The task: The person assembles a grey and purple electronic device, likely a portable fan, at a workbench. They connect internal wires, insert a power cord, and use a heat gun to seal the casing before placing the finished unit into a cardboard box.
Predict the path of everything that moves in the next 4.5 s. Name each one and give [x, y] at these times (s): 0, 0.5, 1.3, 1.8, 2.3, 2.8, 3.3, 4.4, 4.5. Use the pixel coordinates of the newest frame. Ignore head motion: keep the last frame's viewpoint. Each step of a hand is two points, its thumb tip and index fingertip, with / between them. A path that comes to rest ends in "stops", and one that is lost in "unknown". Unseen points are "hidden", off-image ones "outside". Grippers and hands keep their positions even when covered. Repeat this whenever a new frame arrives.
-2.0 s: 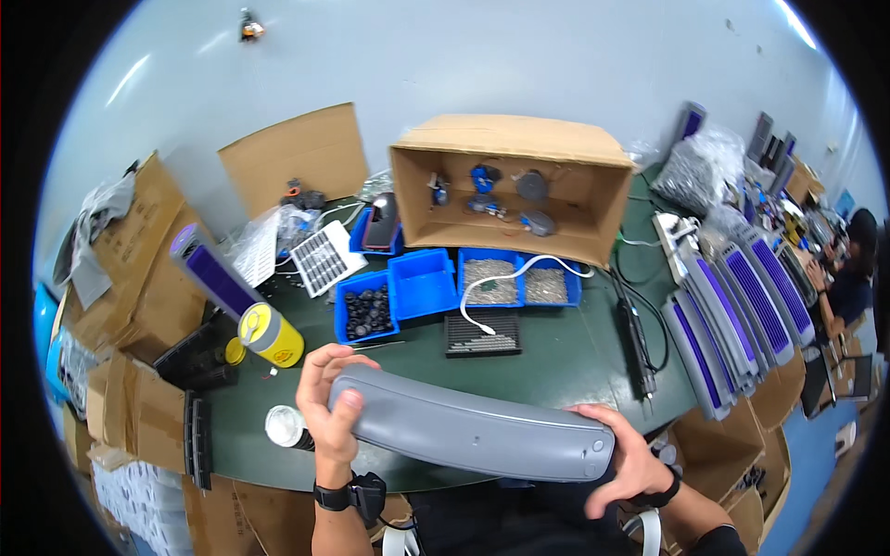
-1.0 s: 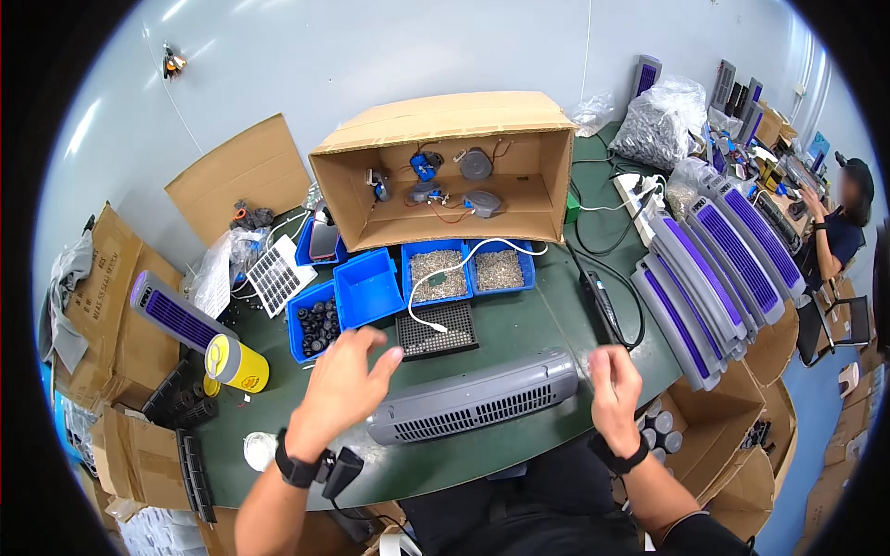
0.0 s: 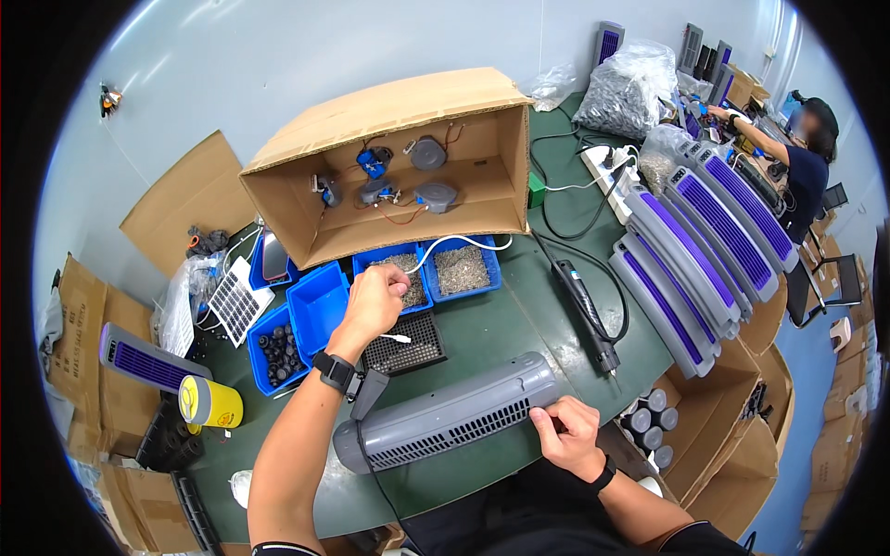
pinch of small screws: [409, 282] [403, 286] [384, 343] [472, 461] [499, 457] [489, 466] [481, 478] [448, 491] [445, 492]
left hand: [402, 286]/[403, 283] [400, 287]/[401, 285] [384, 341]/[388, 337] [462, 464]/[466, 450] [493, 459]/[495, 447] [481, 465]/[486, 457] [478, 477]/[469, 459] [442, 489]/[426, 464] [442, 490]/[426, 462]
right hand: [534, 409]/[548, 420] [531, 409]/[545, 421] [533, 416]/[546, 428] [483, 465]/[476, 449] [536, 426]/[537, 422] [543, 411]/[547, 407] [491, 478]/[480, 466] [458, 473]/[458, 468] [451, 494]/[443, 484]

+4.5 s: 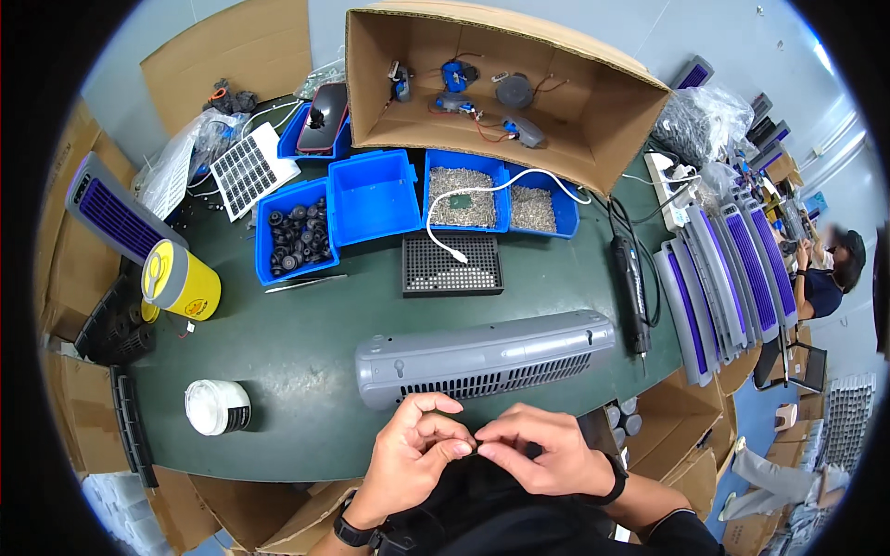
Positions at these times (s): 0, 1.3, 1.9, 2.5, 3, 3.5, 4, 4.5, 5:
pinch of small screws: [474, 445] [383, 451] [387, 456] [441, 455] [537, 381] hidden hidden hidden hidden
left hand: [466, 442]/[453, 407] [376, 447]/[356, 417] [381, 451]/[357, 422] [443, 445]/[421, 403] [530, 373]/[510, 338] [488, 310]/[488, 291] [483, 322]/[491, 300] [475, 343]/[511, 320] [482, 345]/[523, 325]
right hand: [483, 448]/[480, 435] [419, 412]/[411, 402] [428, 413]/[427, 406] [463, 463]/[446, 454] [549, 381]/[550, 370] [584, 322]/[579, 313] [583, 323]/[583, 314] [584, 328]/[585, 320] [595, 338]/[588, 327]

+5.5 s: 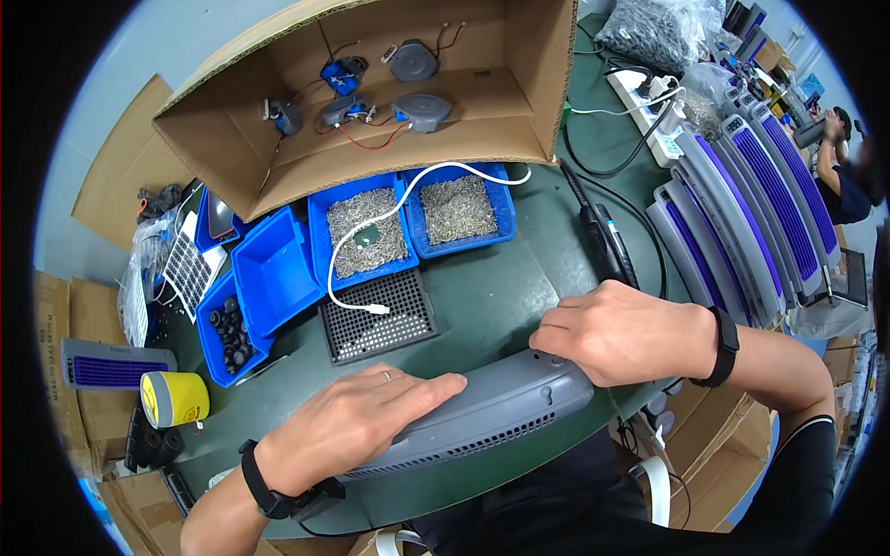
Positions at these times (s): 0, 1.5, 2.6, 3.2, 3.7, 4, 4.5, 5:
grey and purple tower fan body: [463, 417] [463, 417] [460, 412] [494, 383] [492, 382] [495, 376] [493, 388] [492, 400]
black corded electric screwdriver: [610, 254] [610, 254] [632, 283] [742, 378] [672, 344] [715, 395] [689, 365] [697, 459]
left hand: [416, 404]/[461, 381] [325, 380]/[314, 334] [420, 473]/[387, 391] [479, 448]/[419, 353] stops
right hand: [575, 352]/[563, 343] [630, 336]/[636, 291] [637, 332]/[666, 260] [726, 362]/[738, 295] [603, 351]/[642, 302] [641, 388]/[685, 329] [618, 365]/[650, 327] [613, 494]/[664, 422]

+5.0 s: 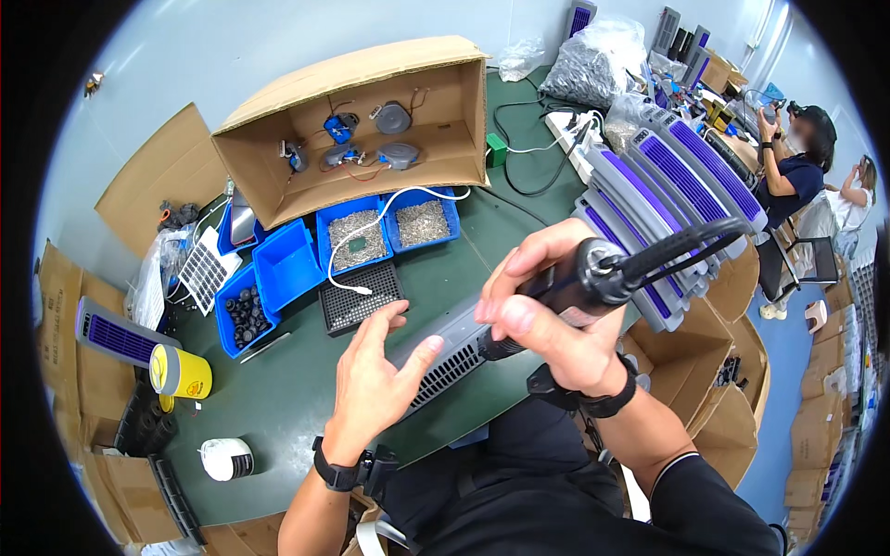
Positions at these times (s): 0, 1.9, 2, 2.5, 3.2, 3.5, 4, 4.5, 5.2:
grey and purple tower fan body: [448, 353] [476, 328] [475, 325] [485, 316] [466, 330] [464, 342] [460, 330] [462, 329] [434, 368]
black corded electric screwdriver: [553, 295] [420, 405] [409, 406] [395, 374] [388, 387] [360, 304] [364, 331] [360, 347] [414, 268]
left hand: [434, 350]/[401, 309] [379, 343]/[381, 337] [382, 346]/[382, 337] [376, 345]/[385, 339] [374, 348]/[378, 338] [368, 364]/[364, 345] [374, 367]/[363, 346] [378, 366]/[362, 347] [348, 379]/[337, 363]
right hand: [493, 312]/[513, 263] [347, 422]/[363, 388] [339, 418]/[354, 384] [337, 411]/[346, 373] [326, 419]/[338, 381] [301, 323]/[313, 287] [310, 364]/[313, 318] [312, 364]/[316, 329] [364, 271]/[382, 239]

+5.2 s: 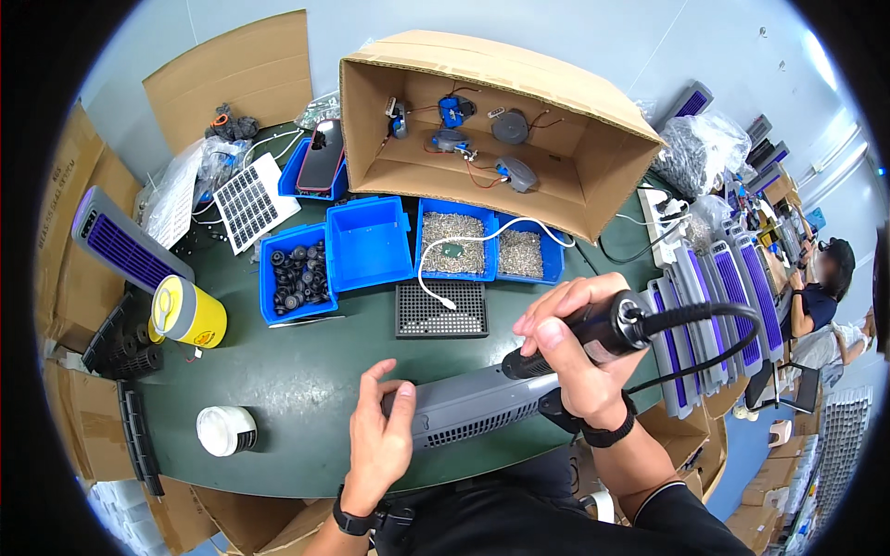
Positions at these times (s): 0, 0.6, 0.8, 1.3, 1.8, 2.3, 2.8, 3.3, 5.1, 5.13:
grey and purple tower fan body: [494, 400] [491, 400] [490, 398] [462, 411] [461, 412] [461, 411] [460, 413] [467, 421] [474, 395] [474, 395]
black corded electric screwdriver: [577, 338] [554, 360] [553, 356] [635, 325] [612, 347] [604, 343] [607, 341] [667, 299] [614, 318] [614, 318]
left hand: [405, 388]/[391, 365] [409, 392]/[392, 367] [409, 392]/[392, 367] [363, 403]/[344, 371] [361, 405]/[343, 373] [361, 405]/[343, 375] [361, 406]/[343, 375] [393, 449]/[343, 398] [336, 397]/[372, 397] [335, 397]/[372, 397]
right hand: [530, 323]/[562, 300] [491, 356]/[532, 330] [489, 354]/[528, 327] [610, 305]/[638, 290] [575, 330]/[610, 316] [560, 330]/[594, 314] [566, 329]/[598, 314] [710, 238]/[677, 249] [562, 363]/[559, 333] [562, 364]/[558, 333]

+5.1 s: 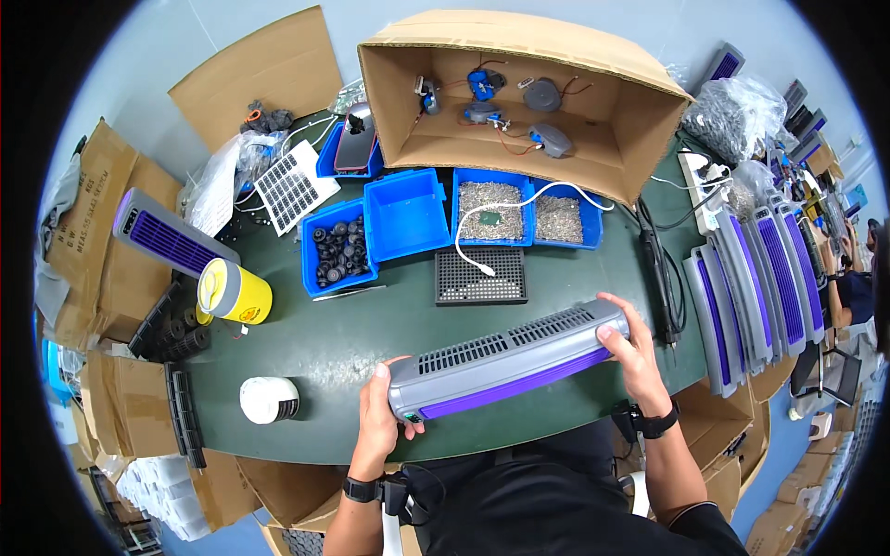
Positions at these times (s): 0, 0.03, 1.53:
grey and purple tower fan body: [512, 361] [513, 362] [663, 426]
left hand: [375, 363]/[413, 364] [375, 363]/[413, 365] [507, 390]/[499, 384]
right hand: [602, 331]/[600, 300] [601, 331]/[599, 300] [662, 433]/[676, 421]

